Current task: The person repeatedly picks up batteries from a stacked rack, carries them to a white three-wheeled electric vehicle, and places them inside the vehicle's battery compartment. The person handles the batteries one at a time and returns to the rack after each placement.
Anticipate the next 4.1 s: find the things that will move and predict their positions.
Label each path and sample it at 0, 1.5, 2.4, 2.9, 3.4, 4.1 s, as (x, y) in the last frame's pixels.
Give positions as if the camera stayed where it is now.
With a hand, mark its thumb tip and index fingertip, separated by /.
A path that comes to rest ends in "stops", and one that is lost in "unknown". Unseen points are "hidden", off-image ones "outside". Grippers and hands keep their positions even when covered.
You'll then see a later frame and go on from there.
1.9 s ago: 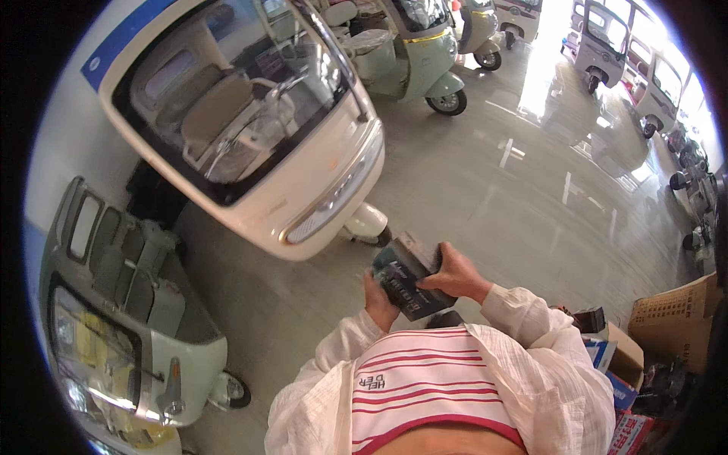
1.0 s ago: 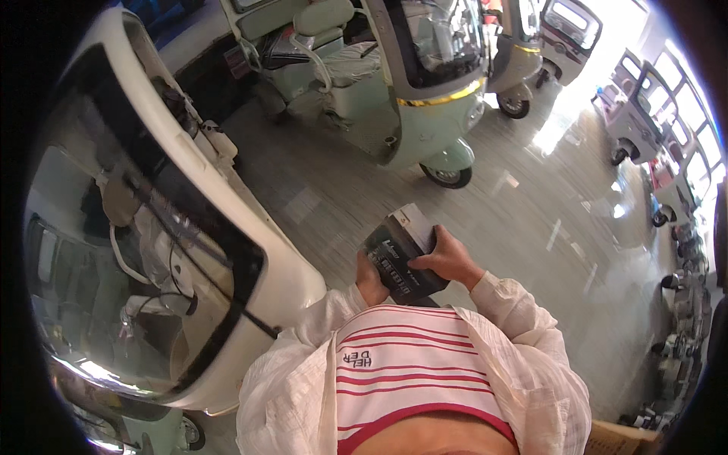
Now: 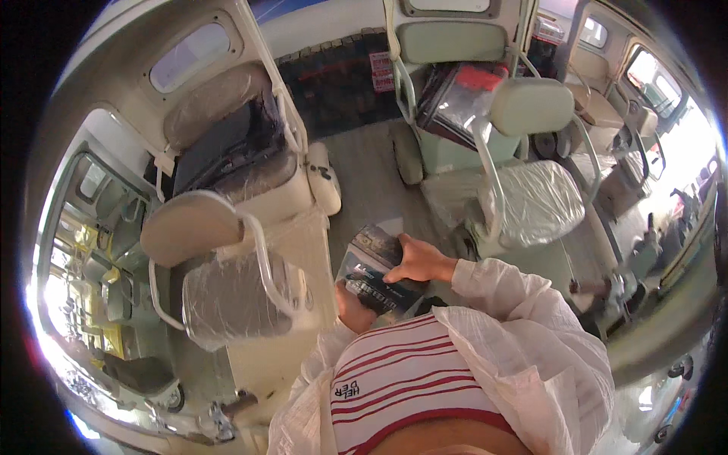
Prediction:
black battery with white lettering: (379, 273) (292, 52) (259, 58) (259, 58) (259, 58) hidden
left hand: (361, 284)/(366, 272) (293, 58)/(293, 59) (260, 73)/(263, 69) (252, 76)/(256, 76) (296, 64)/(292, 64) (424, 88)/(419, 89)
right hand: (387, 279)/(400, 245) (305, 53)/(296, 52) (263, 55)/(263, 52) (268, 59)/(270, 65) (291, 73)/(290, 78) (339, 125)/(341, 132)

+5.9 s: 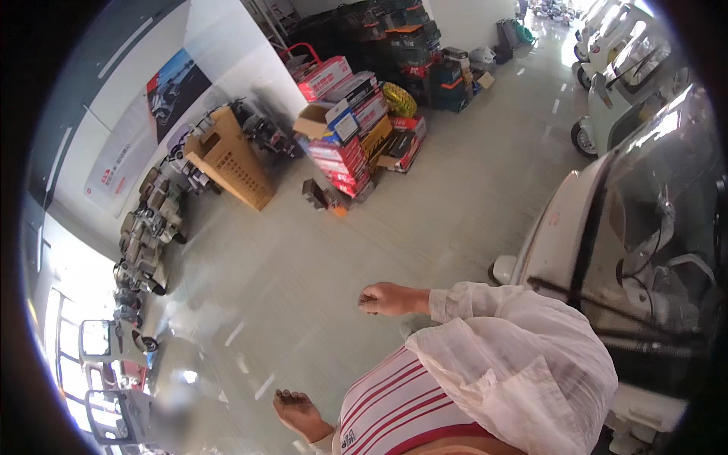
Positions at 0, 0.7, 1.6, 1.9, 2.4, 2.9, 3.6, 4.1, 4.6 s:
left hand: (273, 394)/(278, 390) (351, 96)/(356, 97) (382, 43)/(385, 43) (394, 26)/(396, 27) (395, 15)/(389, 18) (393, 17)/(383, 18) (400, 16)/(393, 14) (391, 14)/(395, 15) (399, 18)/(404, 22)
right hand: (362, 306)/(366, 308) (542, 103)/(548, 105) (499, 19)/(505, 20) (500, 29)/(505, 31) (444, 15)/(445, 17) (414, 16)/(414, 19) (401, 11)/(402, 15) (397, 13)/(402, 15) (397, 14)/(409, 18)

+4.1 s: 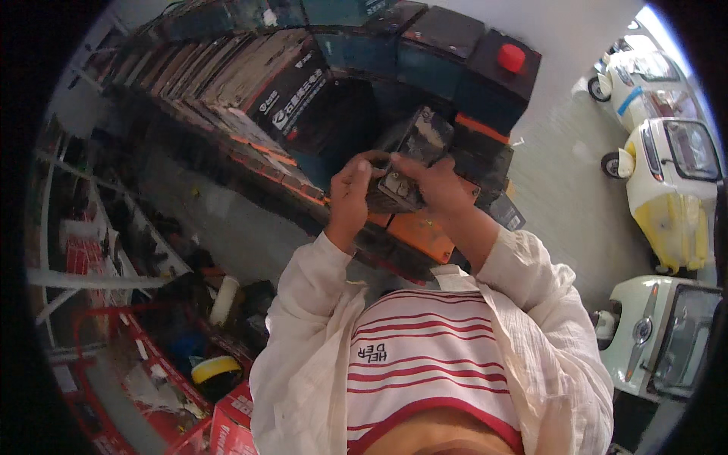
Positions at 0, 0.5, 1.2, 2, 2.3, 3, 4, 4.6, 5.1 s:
dusty teal battery with worn top: (409, 159) (404, 159) (460, 240) (559, 437) outside outside outside outside outside
left hand: (365, 159)/(385, 161) (384, 133)/(399, 150) (423, 186)/(444, 195) (576, 421)/(559, 420) outside outside outside outside outside
right hand: (401, 153)/(413, 147) (390, 138)/(431, 146) (464, 250)/(494, 235) (558, 449)/(556, 451) outside outside outside outside outside

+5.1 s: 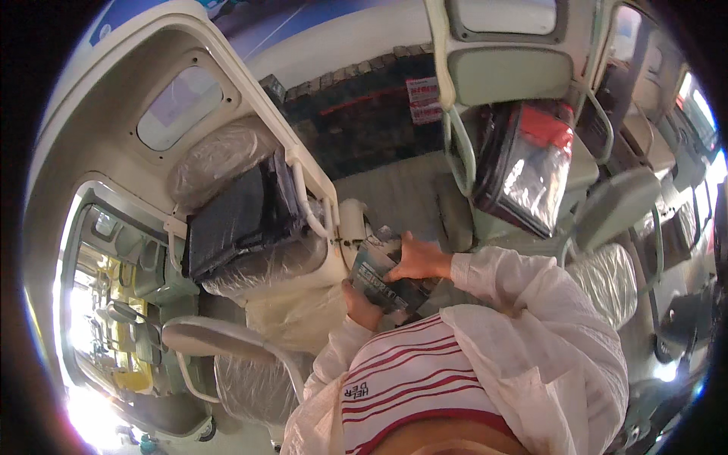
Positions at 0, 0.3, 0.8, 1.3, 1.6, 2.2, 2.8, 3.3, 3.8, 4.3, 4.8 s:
dusty teal battery with worn top: (392, 273) (375, 180) (354, 98) (311, 82) (294, 77) (283, 77) (283, 80) hidden hidden hidden hidden
left hand: (387, 287)/(373, 268) (370, 215)/(350, 194) (349, 111)/(349, 109) (307, 109)/(318, 101) (295, 102)/(298, 95) (288, 99)/(294, 96) (288, 108)/(292, 112) (382, 136)/(370, 145) (534, 219)/(525, 231) (602, 345)/(595, 357) unknown
right hand: (390, 277)/(409, 240) (374, 186)/(390, 164) (359, 110)/(368, 99) (328, 81)/(309, 81) (304, 77)/(290, 82) (289, 84)/(291, 85) (303, 104)/(303, 111) (339, 146)/(344, 154) (382, 270)/(387, 267) outside unknown

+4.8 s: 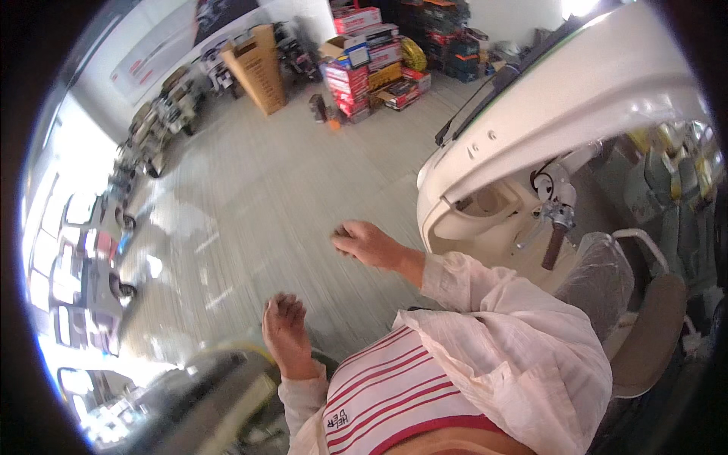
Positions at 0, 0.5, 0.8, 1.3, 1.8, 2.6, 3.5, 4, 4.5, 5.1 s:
left hand: (270, 305)/(280, 298) (247, 125)/(255, 125) (238, 125)/(244, 126) (330, 41)/(334, 43) (364, 22)/(367, 23) outside outside outside outside/(437, 1) outside
right hand: (335, 238)/(340, 246) (271, 79)/(273, 84) (349, 68)/(350, 72) (437, 65)/(436, 69) (439, 30)/(438, 34) (485, 22)/(484, 23) outside outside outside outside/(459, 3)

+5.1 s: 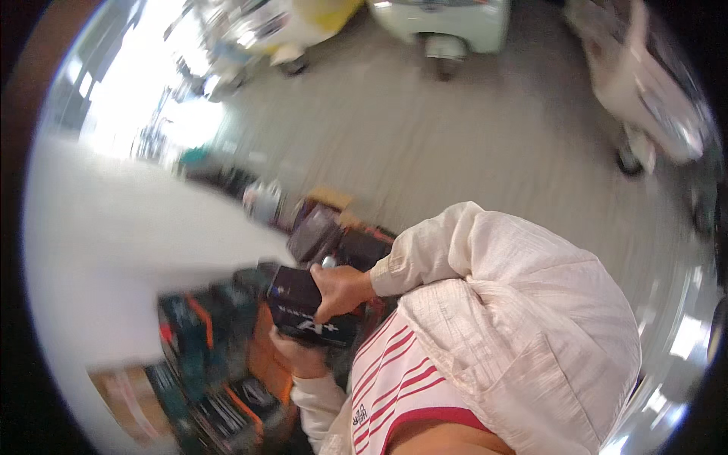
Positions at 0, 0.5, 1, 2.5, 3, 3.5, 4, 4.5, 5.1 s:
dark A+ battery: (313, 307) (573, 147) (682, 155) hidden hidden hidden hidden hidden hidden
left hand: (279, 317)/(292, 296) (530, 128)/(541, 135) (663, 130)/(669, 145) unknown
right hand: (322, 318)/(323, 276) (577, 153)/(579, 142) (681, 161)/(682, 172) unknown

